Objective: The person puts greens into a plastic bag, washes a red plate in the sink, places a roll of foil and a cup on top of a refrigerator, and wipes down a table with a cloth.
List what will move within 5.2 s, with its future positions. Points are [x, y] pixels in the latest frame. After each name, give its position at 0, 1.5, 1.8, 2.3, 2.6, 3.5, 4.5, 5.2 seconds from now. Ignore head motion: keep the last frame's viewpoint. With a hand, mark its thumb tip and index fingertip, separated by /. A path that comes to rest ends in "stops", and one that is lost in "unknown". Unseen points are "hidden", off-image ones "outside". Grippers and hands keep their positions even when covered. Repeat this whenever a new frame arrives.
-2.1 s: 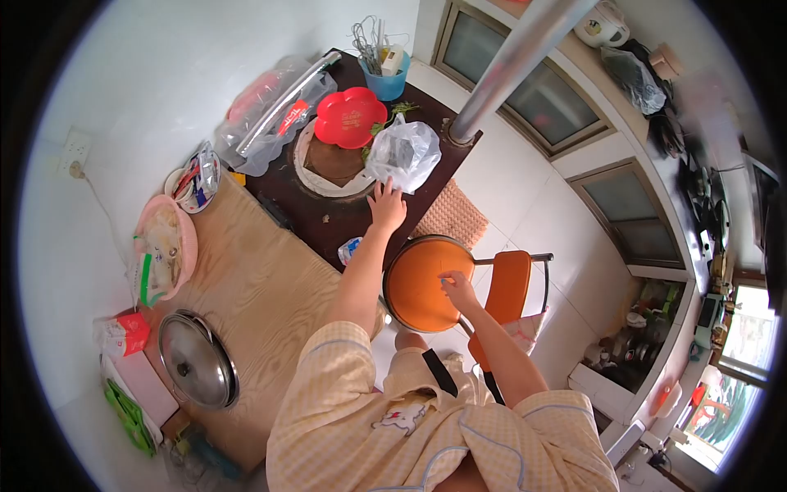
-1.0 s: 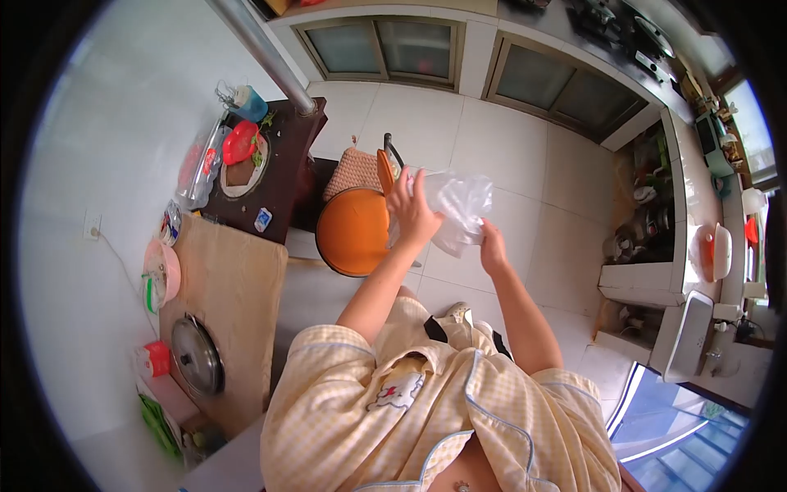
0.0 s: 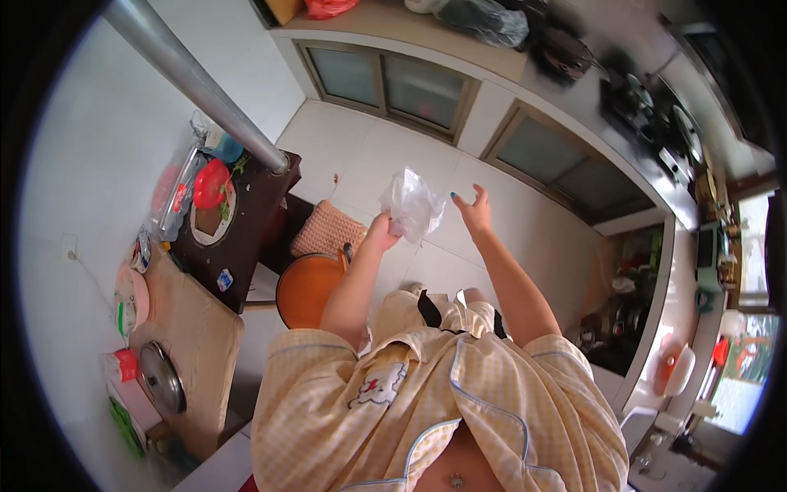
small white plastic bag: [413, 205] [325, 49] [325, 27] [313, 0] outside outside hidden hidden
left hand: [396, 210]/[404, 206] [316, 40]/[313, 40] [316, 28]/[319, 24] outside outside outside [371, 58]/[374, 60] [303, 105]/[297, 112]
right hand: [456, 195]/[475, 184] [328, 42]/[329, 47] [327, 23]/[322, 29] outside outside outside [366, 66]/[371, 62] [288, 112]/[291, 116]

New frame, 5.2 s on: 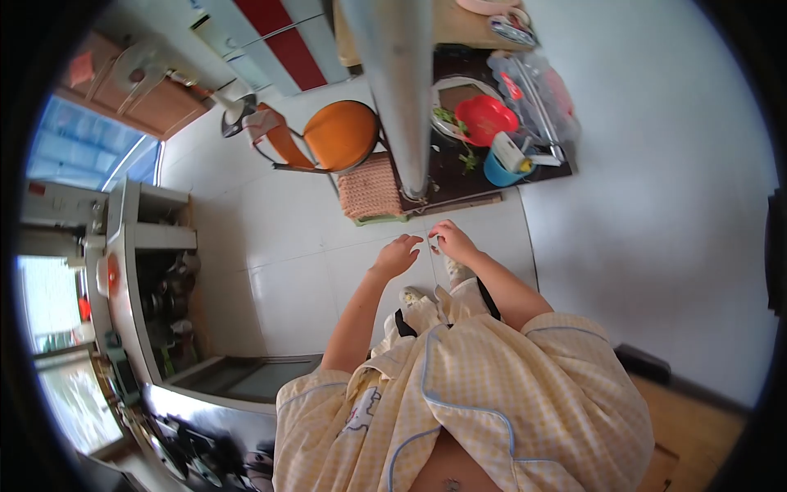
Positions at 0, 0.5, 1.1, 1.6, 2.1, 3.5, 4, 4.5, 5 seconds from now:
large clear plastic bag with red label: [539, 98] [539, 98] [539, 98] [539, 98] [539, 98] [529, 67] [486, 35] [480, 57] [521, 85]
roll of aluminum foil: [537, 108] [537, 108] [537, 108] [537, 108] [537, 108] [542, 78] [532, 90] [518, 108] [523, 104]
left hand: [417, 253]/[420, 243] [475, 208]/[472, 190] [517, 164]/[505, 129] [516, 169]/[500, 132] [499, 117]/[494, 116] [505, 75]/[500, 69] [465, 70]/[457, 60] [463, 109]/[445, 97] [492, 150]/[479, 129]
right hand: [441, 239]/[432, 238] [519, 203]/[514, 199] [526, 162]/[523, 161] [529, 160]/[521, 156] [545, 161]/[543, 158] [570, 129]/[570, 129] [561, 134]/[567, 132] [551, 149]/[558, 143] [545, 94]/[542, 88]

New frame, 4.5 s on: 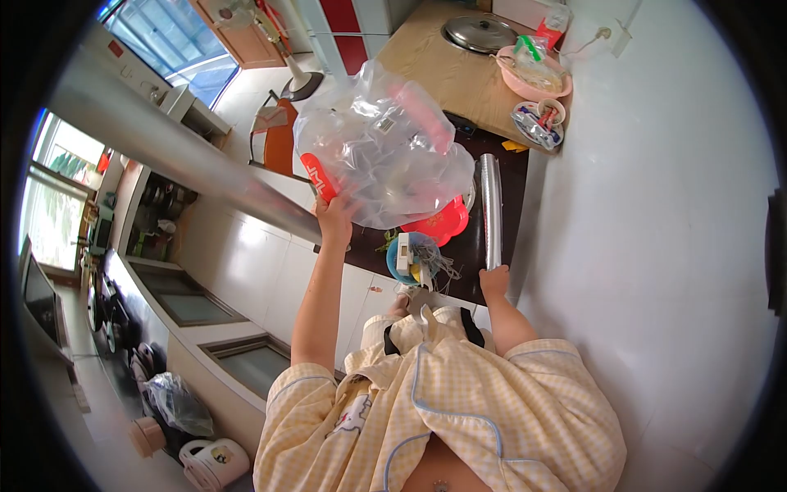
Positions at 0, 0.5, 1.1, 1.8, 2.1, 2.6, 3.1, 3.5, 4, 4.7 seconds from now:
large clear plastic bag with red label: [384, 148] [390, 182] [321, 282] [267, 284] [267, 283] [303, 248] [336, 224] [323, 223] [274, 260] [274, 260]
roll of aluminum foil: [492, 212] [446, 217] stops
left hand: [343, 196]/[335, 177] [320, 248]/[317, 224] [259, 342]/[266, 319] [228, 322]/[214, 315] [225, 290]/[212, 279] [244, 245]/[242, 219] [274, 213]/[276, 181] [278, 225]/[284, 210] [283, 246]/[287, 239] [291, 274]/[295, 269]
right hand: [484, 272]/[500, 269] [499, 212]/[505, 203] [287, 326]/[298, 280] [256, 299]/[256, 277] [257, 272]/[258, 253] [264, 248]/[277, 231] [285, 256]/[300, 250] [294, 267]/[305, 266] [340, 266]/[351, 261] [375, 253]/[391, 247]

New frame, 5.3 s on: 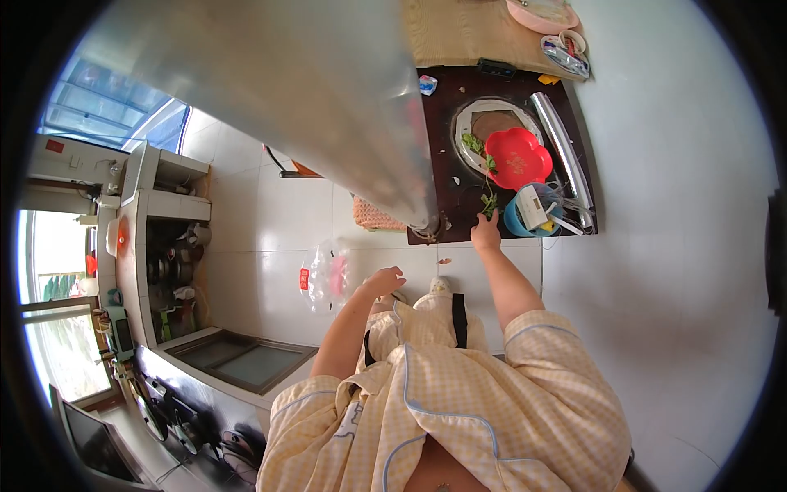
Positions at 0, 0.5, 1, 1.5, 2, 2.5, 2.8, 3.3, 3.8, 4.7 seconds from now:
large clear plastic bag with red label: [323, 278] [323, 278] [323, 278] [323, 278] [323, 278] [323, 278] [329, 276] [256, 262] [250, 261] [412, 324]
sprig of leafy greens: [486, 172] [486, 164] [452, 244] [380, 269] [300, 296] [282, 288] [290, 297] [212, 277] [194, 243] [389, 335]
left hand: [405, 280]/[399, 276] [398, 282]/[394, 277] [449, 270]/[448, 240] [377, 275]/[376, 274] [298, 301]/[302, 303] [289, 299]/[289, 298] [295, 309]/[294, 308] [218, 291]/[218, 288] [176, 249]/[174, 245] [382, 343]/[401, 336]
right hand: [476, 228]/[482, 213] [478, 211]/[481, 206] [462, 259]/[463, 255] [396, 267]/[392, 264] [332, 286]/[331, 283] [313, 260]/[309, 252] [314, 264]/[319, 258] [263, 253]/[262, 246] [260, 289]/[256, 289] [460, 341]/[462, 334]

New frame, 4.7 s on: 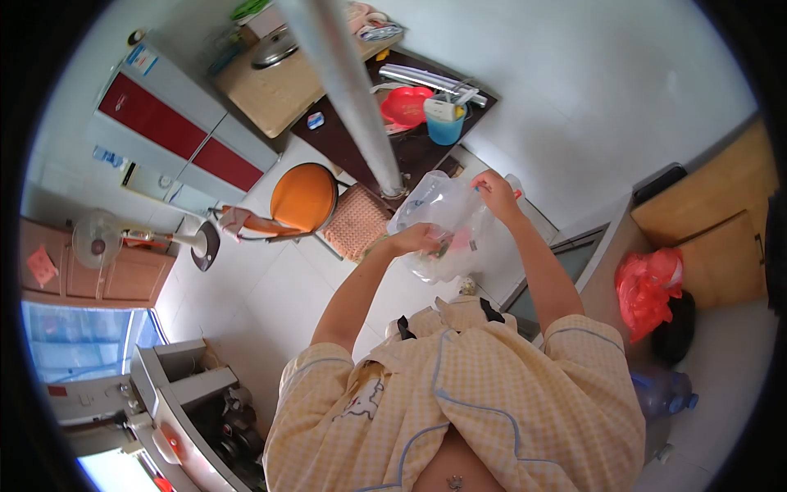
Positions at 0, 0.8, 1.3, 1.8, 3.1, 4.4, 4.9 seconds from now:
large clear plastic bag with red label: [445, 228] [458, 233] [372, 276] [285, 221] [275, 176] [260, 205] [273, 204]
sprig of leafy greens: [438, 246] [447, 233] [345, 302] [291, 270] hidden hidden hidden
orange folding chair: [290, 203] [290, 203] [290, 203] [290, 203] [266, 218] [247, 236] [246, 233]
left hand: [439, 251]/[446, 240] [429, 227]/[446, 221] [325, 300]/[339, 280] [245, 259]/[268, 237] [269, 247]/[275, 236] [243, 234]/[236, 228] [265, 220]/[260, 212]
right hand: [480, 190]/[474, 182] [478, 238]/[490, 244] [383, 275]/[378, 269] [289, 211]/[286, 212] [258, 178]/[262, 182] [259, 200]/[252, 194] [304, 180]/[298, 169]

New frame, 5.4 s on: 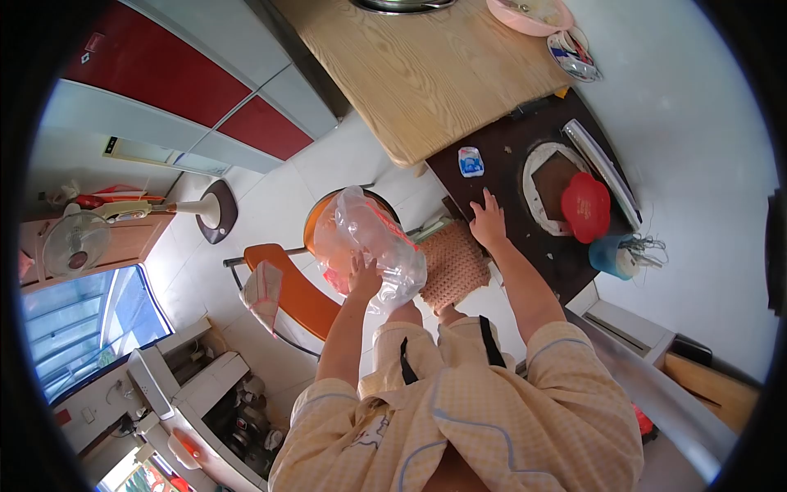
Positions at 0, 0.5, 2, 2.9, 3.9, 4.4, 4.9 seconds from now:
large clear plastic bag with red label: [366, 246] [359, 244] [362, 235] [353, 225] [361, 225] stops
small blue and white container: [470, 161] [456, 168] [364, 200] [364, 200] hidden hidden hidden
left hand: [379, 278]/[376, 258] [360, 252]/[359, 243] [338, 233]/[338, 235] [373, 231]/[380, 229] [432, 171]/[436, 162] [510, 163]/[513, 132] [511, 163]/[512, 132]
right hand: [476, 221]/[474, 205] [451, 190]/[451, 176] [505, 158]/[510, 148] [382, 241]/[380, 225] [481, 233]/[483, 231] [560, 155]/[564, 145] [549, 105]/[553, 95]

